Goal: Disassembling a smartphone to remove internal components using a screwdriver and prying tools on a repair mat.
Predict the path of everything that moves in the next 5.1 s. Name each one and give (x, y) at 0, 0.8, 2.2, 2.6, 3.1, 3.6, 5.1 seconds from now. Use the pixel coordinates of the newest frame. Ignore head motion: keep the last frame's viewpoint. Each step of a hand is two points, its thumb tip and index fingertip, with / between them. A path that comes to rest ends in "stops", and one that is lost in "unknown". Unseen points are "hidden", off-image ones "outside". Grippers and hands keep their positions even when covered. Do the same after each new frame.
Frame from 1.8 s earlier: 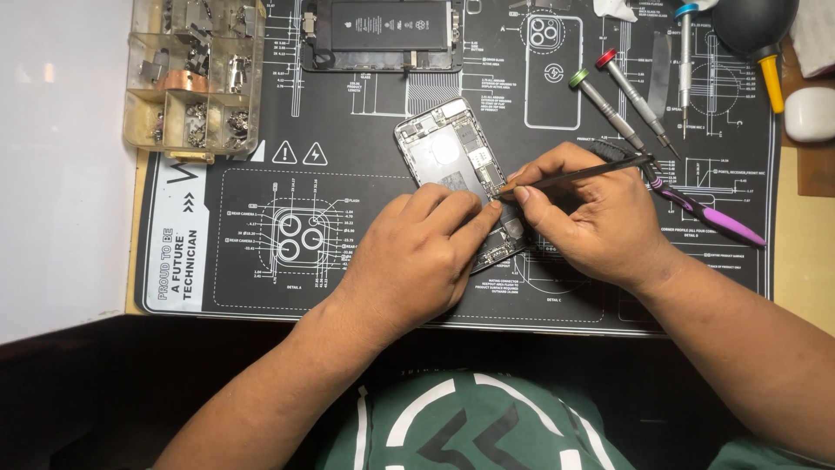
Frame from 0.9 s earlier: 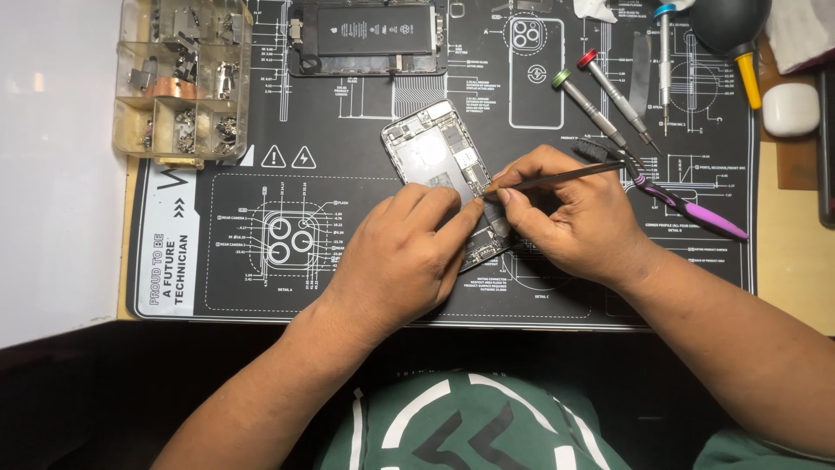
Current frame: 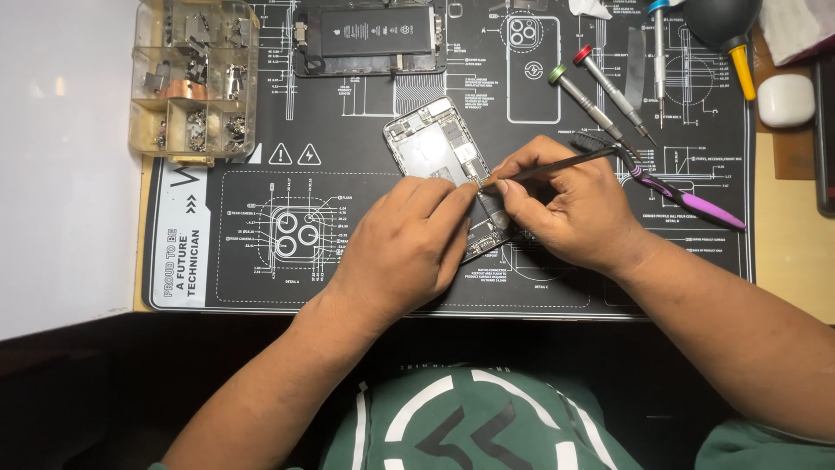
opened smartphone housing: (447, 174) (448, 171) (450, 173) (460, 182) (461, 186) (485, 174) (472, 178)
black tweezers: (551, 167) (552, 168) (568, 150) (780, 47) (656, 90) hidden hidden
green-capped screwdriver: (588, 107) (588, 107) (588, 107) (588, 107) (588, 107) (586, 98) outside
left hand: (465, 217)/(473, 187) (460, 221)/(463, 181) (462, 216)/(469, 173) (460, 217)/(466, 172) (437, 240)/(487, 133) (478, 234)/(471, 128) (443, 80)/(451, 48)
right hand: (502, 183)/(501, 178) (503, 183)/(498, 179) (513, 170)/(511, 169) (719, 43)/(730, 42) (657, 120)/(668, 109) (603, 115)/(612, 119) (532, 3)/outside

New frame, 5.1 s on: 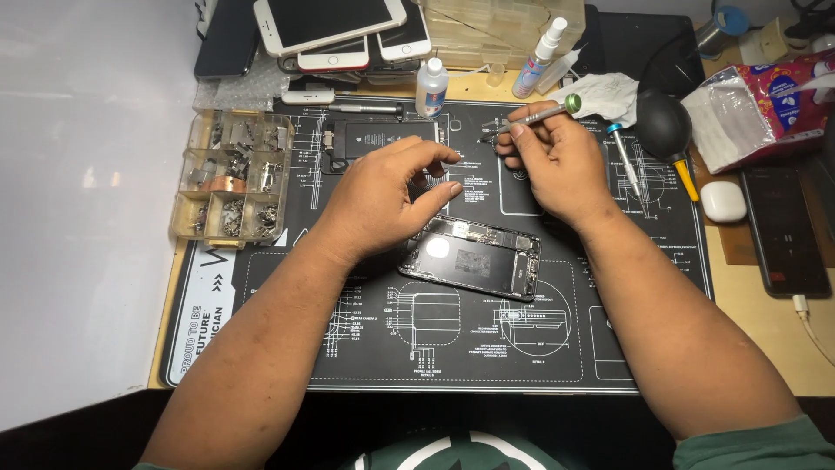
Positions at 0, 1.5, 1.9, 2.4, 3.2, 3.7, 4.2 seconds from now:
black tweezers: hidden hidden (604, 199) (604, 199) (604, 199) (643, 132) (646, 188)
green-capped screwdriver: (535, 117) (530, 126) (617, 110) (655, 165) (632, 163) stops
left hand: (451, 188)/(456, 164) (444, 178)/(450, 155) (451, 168)/(455, 157) (468, 141)/(467, 151) (483, 147)/(478, 143) (484, 136)/(489, 162) (542, 151)/(540, 140)
right hand: (517, 127)/(510, 119) (511, 136)/(504, 127) (580, 122)/(576, 117) (635, 199)/(659, 209) (620, 222)/(619, 199) (609, 151)/(611, 131) (612, 184)/(625, 167)

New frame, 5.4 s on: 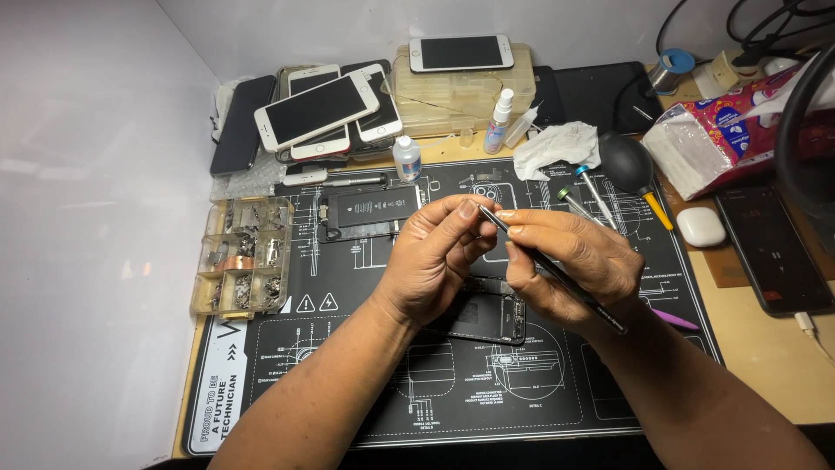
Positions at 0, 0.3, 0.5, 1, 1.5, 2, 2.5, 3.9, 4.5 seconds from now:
black tweezers: (553, 270) (551, 267) (552, 267) (541, 255) (511, 262) (502, 267) (500, 268) (509, 253) (513, 245)
left hand: (470, 204)/(489, 201) (472, 205)/(489, 201) (471, 204)/(490, 202) (462, 203)/(486, 196) (449, 273)/(454, 268) (456, 294)/(466, 293) (456, 294)/(469, 294) (455, 288)/(462, 285) (451, 285)/(466, 278)
right hand: (506, 247)/(509, 235) (503, 244)/(506, 232) (506, 246)/(508, 232) (505, 241)/(508, 230) (495, 276)/(502, 281) (489, 285)/(500, 288) (489, 287)/(500, 289) (500, 272)/(500, 267) (586, 224)/(590, 206)

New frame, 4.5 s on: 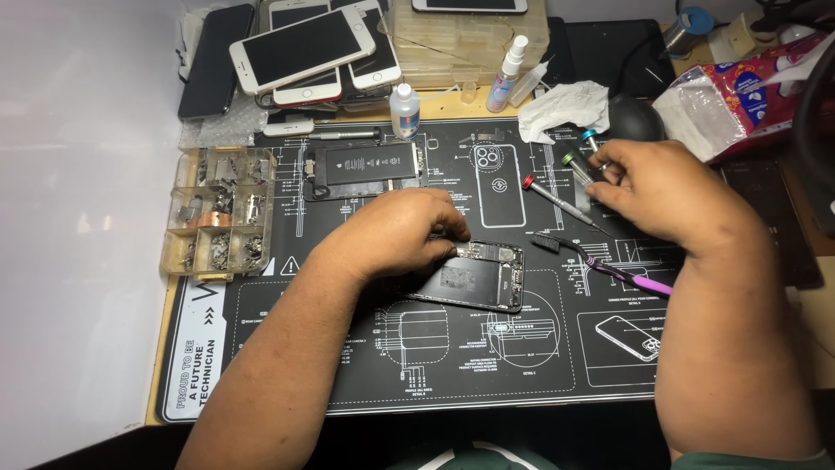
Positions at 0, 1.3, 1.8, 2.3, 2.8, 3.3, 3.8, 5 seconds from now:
green-capped screwdriver: (584, 176) (625, 153) (506, 210) (502, 212) (500, 214) (498, 230) (483, 227) (492, 232)
right hand: (590, 189)/(595, 170) (619, 138)/(624, 158) (499, 229)/(488, 228) (493, 223)/(489, 223) (492, 226)/(487, 226) (493, 242)/(487, 237) (481, 245)/(488, 234) (486, 248)/(491, 241)

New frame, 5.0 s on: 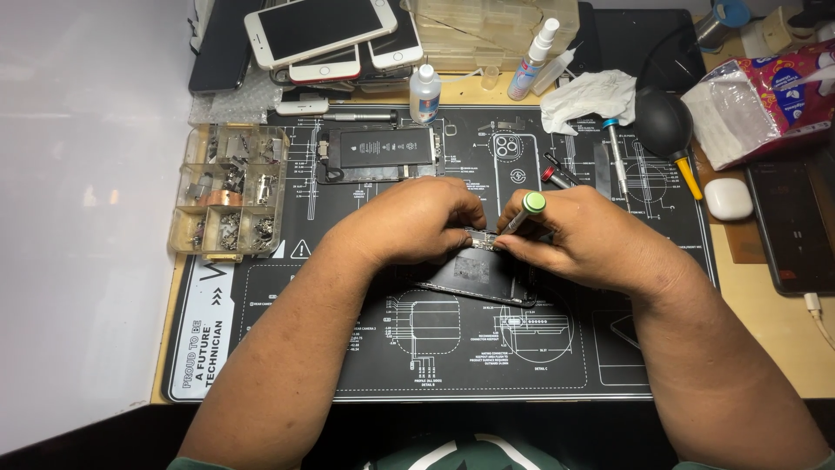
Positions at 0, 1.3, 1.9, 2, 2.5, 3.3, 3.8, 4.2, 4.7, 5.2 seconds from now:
left hand: (469, 237)/(475, 228) (471, 239)/(475, 229) (551, 239)/(549, 200) (549, 234)/(550, 200) (522, 228)/(543, 154) (460, 236)/(474, 230) (465, 241)/(486, 225) (468, 242)/(481, 232) stops
right hand: (504, 239)/(509, 232) (497, 241)/(522, 237) (505, 242)/(541, 241) (505, 239)/(541, 244) (540, 239)/(540, 195) (516, 239)/(503, 204) (514, 240)/(504, 206) (531, 239)/(506, 218) (508, 241)/(509, 209) (500, 237)/(512, 212)

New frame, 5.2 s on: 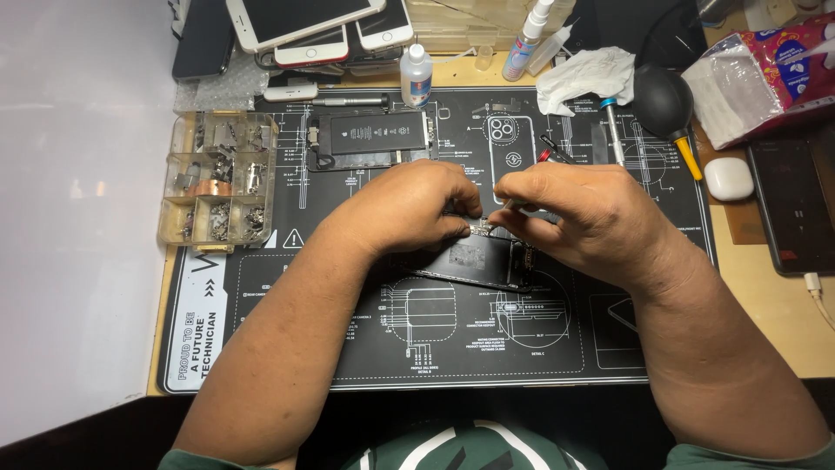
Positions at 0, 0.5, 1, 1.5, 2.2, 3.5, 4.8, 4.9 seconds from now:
green-capped screwdriver: (506, 211) (510, 225) (548, 209) (530, 238) (573, 228) (586, 128) (584, 150) (584, 151)
left hand: (464, 226)/(475, 217) (462, 226)/(474, 218) (457, 226)/(472, 220) (457, 225)/(472, 217) (467, 227)/(469, 211) (498, 181)/(495, 159) (497, 183)/(495, 177) (497, 183)/(494, 178)
right hand: (494, 221)/(506, 195) (533, 239)/(494, 217) (555, 227)/(548, 158) (531, 267)/(500, 219) (543, 245)/(530, 234) (552, 137)/(544, 123) (547, 157)/(543, 148) (546, 161)/(542, 149)

